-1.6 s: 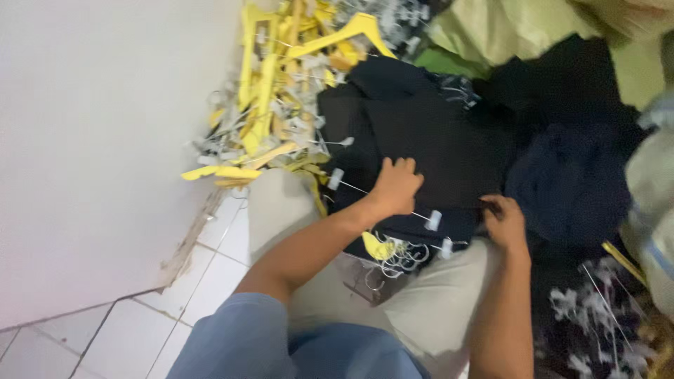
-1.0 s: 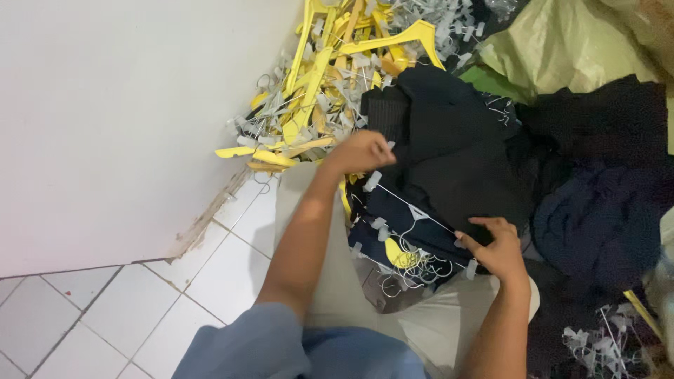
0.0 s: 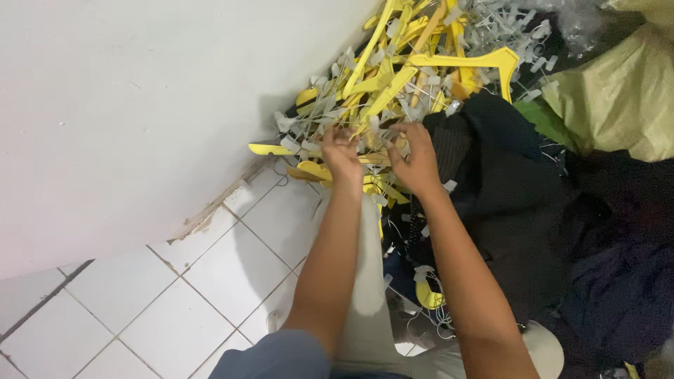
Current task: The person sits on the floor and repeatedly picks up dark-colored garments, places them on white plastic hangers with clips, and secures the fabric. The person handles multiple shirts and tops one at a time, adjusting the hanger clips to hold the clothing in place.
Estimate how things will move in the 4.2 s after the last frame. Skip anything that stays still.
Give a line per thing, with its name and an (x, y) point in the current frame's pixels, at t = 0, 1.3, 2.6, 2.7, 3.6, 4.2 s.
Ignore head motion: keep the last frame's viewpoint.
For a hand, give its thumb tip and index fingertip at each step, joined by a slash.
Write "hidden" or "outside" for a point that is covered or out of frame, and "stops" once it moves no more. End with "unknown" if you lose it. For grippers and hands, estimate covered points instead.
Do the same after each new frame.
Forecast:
white clip hanger: (363, 142) (362, 137) (511, 255) (508, 266) (569, 221) (509, 297)
left hand: (327, 127)/(337, 127) (353, 136)/(334, 113) (467, 163)/(480, 161) (497, 172)/(498, 178) (484, 234)/(477, 226) (470, 240)/(479, 236)
right hand: (390, 145)/(394, 130) (366, 137)/(361, 129) (530, 267)/(525, 254) (528, 278)/(521, 265) (482, 239)/(460, 238) (469, 246)/(450, 251)

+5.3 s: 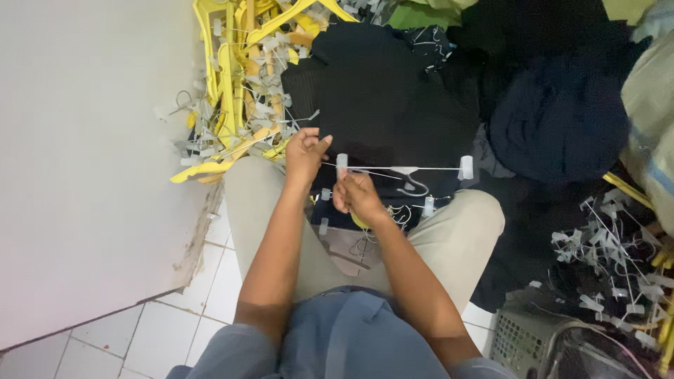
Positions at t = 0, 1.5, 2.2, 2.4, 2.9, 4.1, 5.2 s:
black garment: (384, 111) (384, 111) (417, 115) (413, 113) (417, 117) (431, 107) (440, 120)
white clip hanger: (405, 169) (398, 178) (402, 175) (397, 173) (407, 163) (408, 156) (391, 183)
left hand: (330, 140)/(322, 133) (438, 188)/(444, 182) (439, 178)/(449, 182) (449, 175)/(454, 177) (472, 164)/(473, 160) (460, 175)/(465, 176) (471, 176)/(486, 157)
right hand: (343, 173)/(344, 194) (454, 189)/(461, 183) (456, 194)/(451, 191) (454, 195)/(450, 195) (451, 194)/(454, 199) (440, 191)/(446, 203) (503, 191)/(508, 187)

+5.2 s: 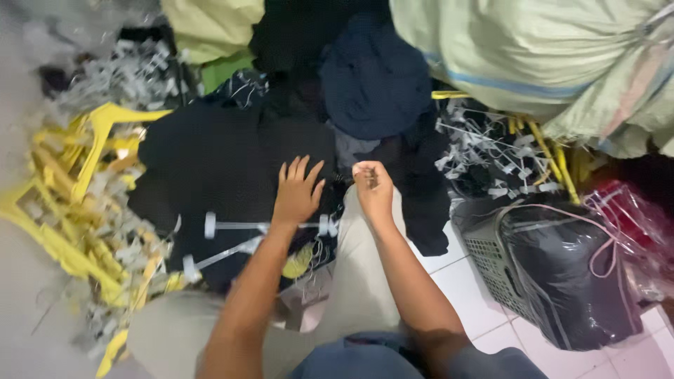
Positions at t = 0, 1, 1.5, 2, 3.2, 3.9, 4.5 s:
navy blue garment: (376, 82) (369, 79) (269, 167) (266, 183) (185, 188) (188, 179) (203, 195)
left hand: (323, 182)/(321, 159) (325, 183)/(313, 166) (316, 204)/(308, 192) (288, 250)/(281, 220) (248, 277)/(232, 251) (260, 279)/(262, 266) (238, 243)/(213, 227)
right hand: (357, 172)/(358, 166) (362, 110)/(369, 122) (275, 234)/(285, 224) (326, 210)/(324, 198) (227, 187)/(227, 167) (272, 195)/(252, 193) (297, 238)/(269, 209)

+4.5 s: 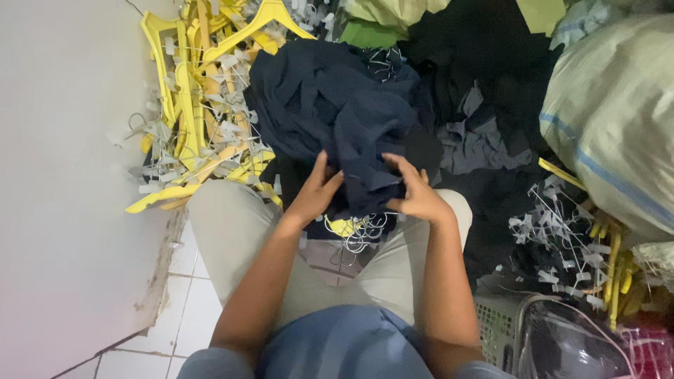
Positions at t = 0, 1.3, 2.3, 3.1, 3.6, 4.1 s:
navy blue garment: (337, 116) (342, 131) (359, 47) (341, 102) (346, 113) (346, 113)
left hand: (343, 171)/(327, 146) (287, 178)/(281, 157) (300, 98)/(309, 75) (302, 170)/(284, 145) (247, 155)/(240, 151) (234, 136)/(231, 131)
right hand: (391, 200)/(386, 162) (399, 208)/(408, 190) (436, 108)/(431, 90) (416, 169)/(423, 157) (445, 178)/(447, 164) (443, 178)/(445, 164)

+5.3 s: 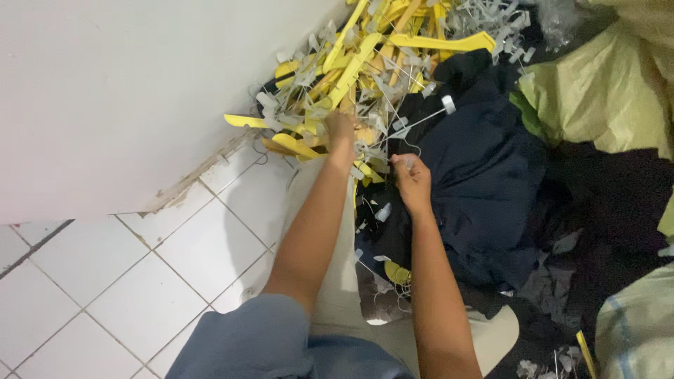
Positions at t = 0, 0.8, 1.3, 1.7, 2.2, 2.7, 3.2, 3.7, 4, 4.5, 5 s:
white clip hanger: (388, 118) (434, 124) (466, 190) (474, 232) (471, 248) (488, 206) (511, 254) (494, 252) (489, 248) (466, 254) (471, 253)
left hand: (352, 113)/(341, 104) (355, 126)/(342, 111) (377, 115)/(406, 150) (442, 177)/(446, 184) (429, 181)/(436, 201) (441, 172)/(440, 188) (459, 228)/(460, 239) (426, 202)/(398, 202) (414, 202)/(399, 203) (417, 197)/(423, 178) (419, 206)/(423, 199)
right hand: (397, 160)/(394, 164) (448, 175)/(443, 182) (512, 233)/(497, 250) (524, 268)/(507, 284) (520, 272)/(502, 295) (571, 292)/(573, 284) (444, 241)/(431, 248) (435, 241)/(426, 248) (432, 236)/(420, 244) (413, 234)/(400, 243) (418, 231)/(408, 239)

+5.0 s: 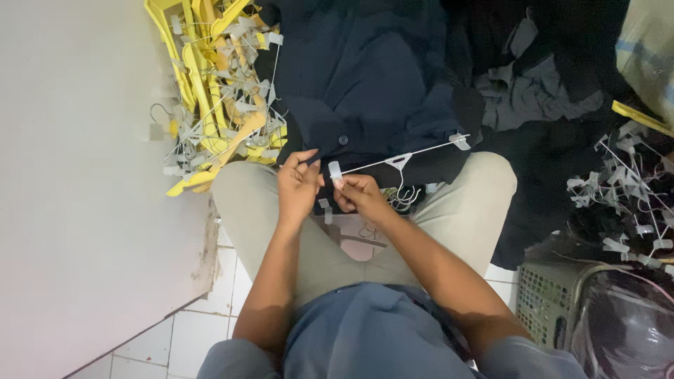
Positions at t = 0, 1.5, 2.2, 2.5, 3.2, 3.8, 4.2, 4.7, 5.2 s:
white clip hanger: (398, 161) (410, 134) (413, 170) (415, 168) (406, 169) (391, 161) (384, 158) hidden hidden
left hand: (318, 164)/(318, 154) (433, 126)/(445, 106) (433, 176)/(456, 168) (434, 174)/(456, 166) (449, 141)/(457, 136) (466, 129)/(470, 131) (456, 131)/(461, 128) (465, 133)/(470, 132) (449, 148)/(454, 143)
right hand: (337, 183)/(336, 196) (464, 167)/(454, 194) (477, 162)/(472, 195) (477, 174)/(458, 182) (469, 168)/(453, 185) (448, 159)/(442, 177) (437, 155)/(434, 172) (434, 157)/(427, 163) (429, 161)/(429, 160)

